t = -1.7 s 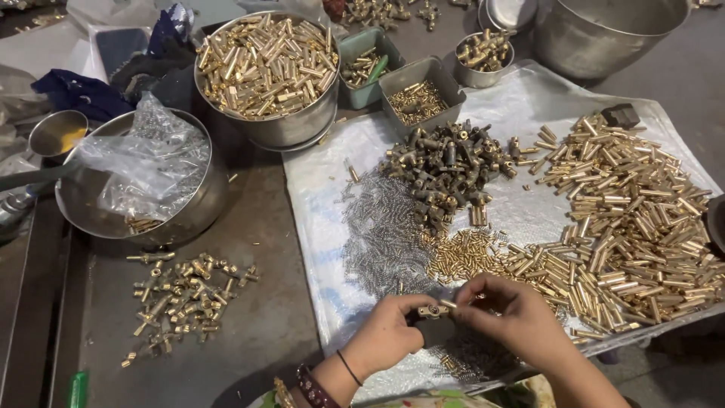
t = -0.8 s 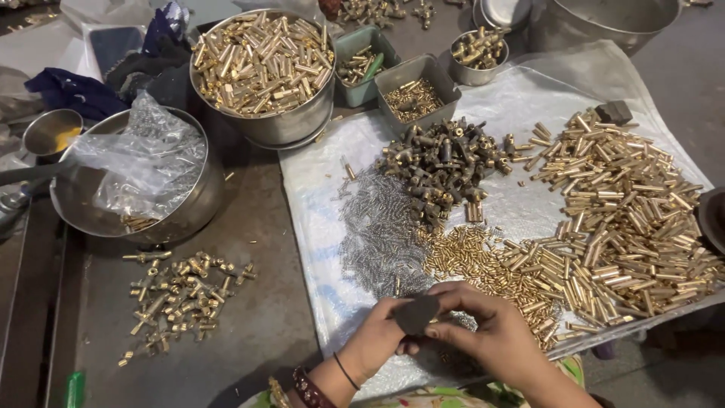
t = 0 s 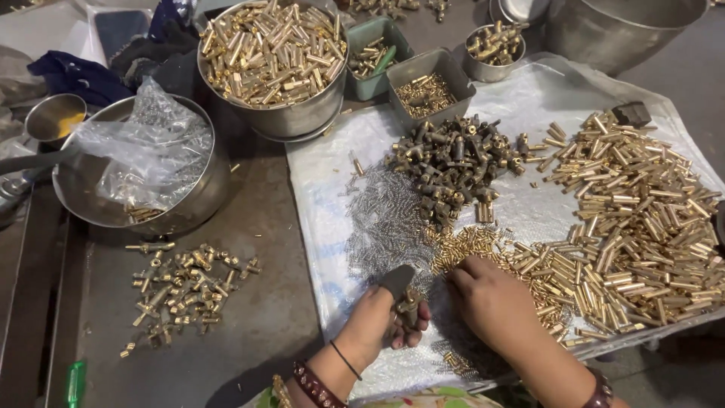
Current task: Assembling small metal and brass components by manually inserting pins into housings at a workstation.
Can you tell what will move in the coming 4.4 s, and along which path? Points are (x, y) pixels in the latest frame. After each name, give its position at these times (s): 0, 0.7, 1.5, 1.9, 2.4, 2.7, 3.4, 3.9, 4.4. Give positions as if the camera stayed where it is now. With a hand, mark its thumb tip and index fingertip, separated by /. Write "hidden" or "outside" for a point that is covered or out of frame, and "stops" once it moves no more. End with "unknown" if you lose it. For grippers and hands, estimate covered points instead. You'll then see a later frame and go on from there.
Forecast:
left hand: (402, 269)/(420, 313) (396, 289)/(411, 306) (411, 287)/(425, 317) (411, 291)/(427, 316) (411, 287)/(424, 320) (410, 292)/(425, 320) (411, 292)/(424, 320) (410, 293)/(424, 320) (421, 309)/(403, 335)
right hand: (454, 291)/(453, 278) (428, 314)/(424, 301) (586, 326)/(576, 326) (656, 378)/(614, 354) outside/(625, 387) (695, 388)/(614, 384) outside/(608, 395) (587, 312)/(533, 335) (509, 205)/(509, 195)

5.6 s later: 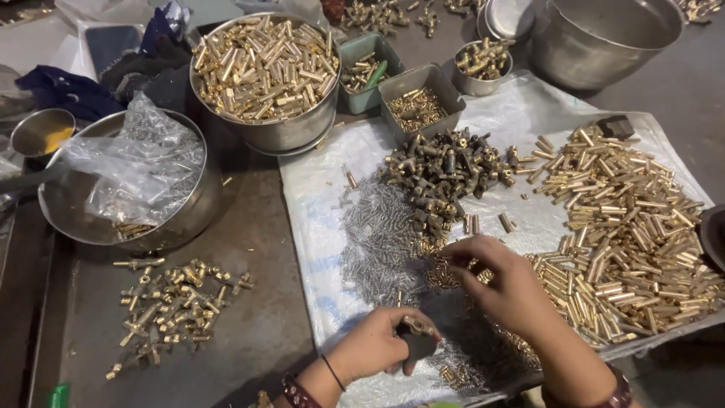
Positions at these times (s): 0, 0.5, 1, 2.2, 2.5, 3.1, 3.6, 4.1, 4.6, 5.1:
dark cross-shaped brass housing: (417, 326) (417, 323) (407, 327) (398, 344) (394, 340) (389, 333) (393, 336) (394, 346) (389, 345) (395, 353)
dark cross-shaped brass housing: hidden hidden hidden hidden hidden hidden hidden (458, 216) (476, 207) (407, 310)
left hand: (418, 346)/(435, 336) (413, 346)/(434, 328) (421, 344)/(433, 334) (417, 314)/(423, 338) (411, 309)/(421, 329) (389, 289)/(407, 306) (397, 298)/(410, 312) (412, 311)/(414, 338) (414, 313)/(420, 316) (421, 323)/(428, 322)
right hand: (455, 274)/(447, 257) (438, 305)/(436, 295) (496, 228)/(498, 220) (431, 326)/(425, 297) (465, 309)/(458, 290) (418, 324)/(420, 311) (414, 326)/(417, 311) (459, 228)/(462, 219) (480, 213)/(485, 196) (469, 266)/(468, 254)

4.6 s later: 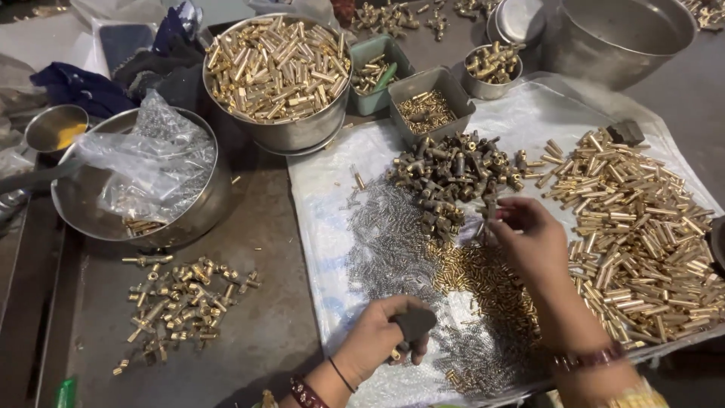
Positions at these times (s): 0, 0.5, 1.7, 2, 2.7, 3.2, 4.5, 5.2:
dark cross-shaped brass housing: (488, 215) (418, 316) (419, 315) (418, 320) (421, 327) (418, 330) (418, 347) (414, 330)
left hand: (424, 319)/(431, 322) (432, 329)/(438, 329) (426, 326)/(439, 324) (428, 335)/(441, 327) (433, 345)/(438, 338) (424, 352)/(436, 334) (426, 325)/(438, 343) (415, 308)/(431, 334)
right hand: (492, 221)/(498, 204) (480, 274)/(479, 262) (474, 231)/(491, 229) (478, 249)/(481, 239) (442, 322)/(437, 306) (440, 339)/(433, 321) (513, 283)/(515, 260) (484, 309)/(476, 293)

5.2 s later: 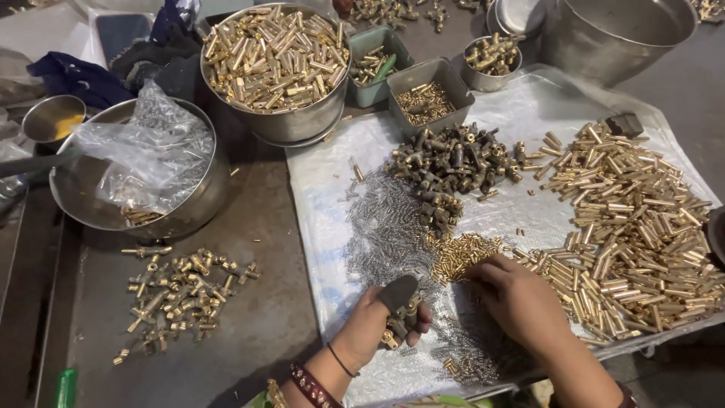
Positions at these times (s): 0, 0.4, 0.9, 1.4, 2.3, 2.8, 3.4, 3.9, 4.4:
dark cross-shaped brass housing: (391, 337) (387, 332) (389, 332) (391, 331) (390, 331) (389, 332) (302, 292) hidden hidden
dark cross-shaped brass housing: (408, 312) (400, 306) (400, 304) (400, 309) (404, 310) (405, 313) (315, 256) (242, 211) (242, 211)
dark cross-shaped brass housing: hidden hidden hidden hidden hidden hidden hidden (456, 204) (460, 282)
left hand: (409, 290)/(424, 315) (400, 278)/(420, 306) (397, 269)/(415, 303) (396, 281)/(415, 288) (404, 286)/(413, 298) (406, 290)/(417, 302) (306, 265)/(315, 257) (382, 286)/(389, 274) (407, 315)/(420, 295)
right hand: (477, 290)/(469, 274) (470, 299)/(468, 283) (451, 301)/(449, 286) (419, 307)/(419, 295) (421, 316)/(423, 305) (423, 313)/(427, 305) (425, 316)/(429, 303) (459, 210)/(465, 194) (473, 281)/(472, 269)

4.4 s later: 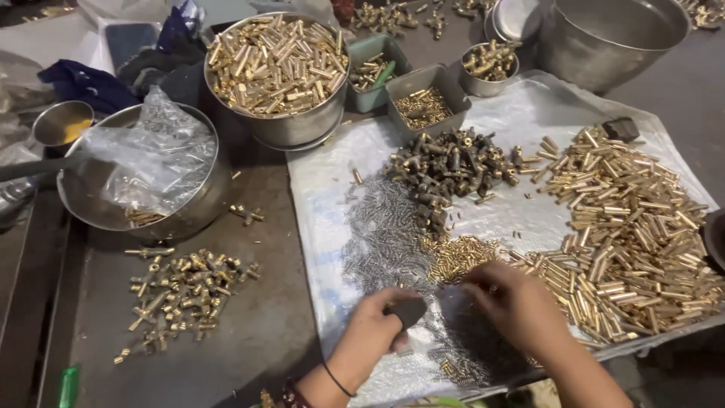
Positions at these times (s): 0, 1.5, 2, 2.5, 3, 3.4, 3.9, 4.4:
dark cross-shaped brass housing: (455, 288) (410, 313) (410, 318) (408, 320) (404, 311) (412, 317) (408, 318) (414, 322)
left hand: (404, 320)/(417, 301) (409, 335)/(426, 317) (411, 341)/(426, 327) (410, 342)/(419, 332) (405, 336)/(430, 313) (407, 341)/(434, 326) stops
right hand: (469, 287)/(468, 275) (434, 319)/(430, 304) (421, 320)/(419, 305) (417, 318)/(417, 309) (464, 279)/(459, 272) (515, 269)/(512, 257) (501, 259)/(506, 249) (493, 271)/(497, 258)

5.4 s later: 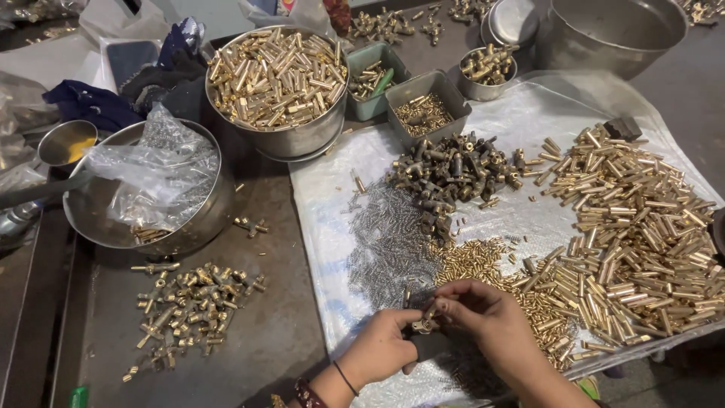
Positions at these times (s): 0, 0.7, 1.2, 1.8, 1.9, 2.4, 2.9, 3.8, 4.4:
dark cross-shaped brass housing: (425, 325) (414, 347) (413, 337) (432, 299) (434, 300) (434, 331) hidden hidden hidden
dark cross-shaped brass housing: hidden hidden hidden hidden hidden hidden (440, 218) (412, 303) (423, 313)
left hand: (430, 346)/(434, 340) (423, 321)/(428, 344) (419, 299)/(426, 335) (420, 265)/(443, 303) (421, 266)/(444, 299) (431, 291)/(452, 317) (416, 315)/(438, 301) (423, 327)/(433, 300) (424, 333)/(439, 311)
right hand: (446, 302)/(439, 295) (430, 334)/(426, 315) (472, 226)/(469, 215) (456, 298)/(454, 284) (456, 304)/(454, 290) (454, 332)/(456, 317) (444, 236)/(449, 220) (461, 280)/(463, 264) (440, 310)/(437, 297)

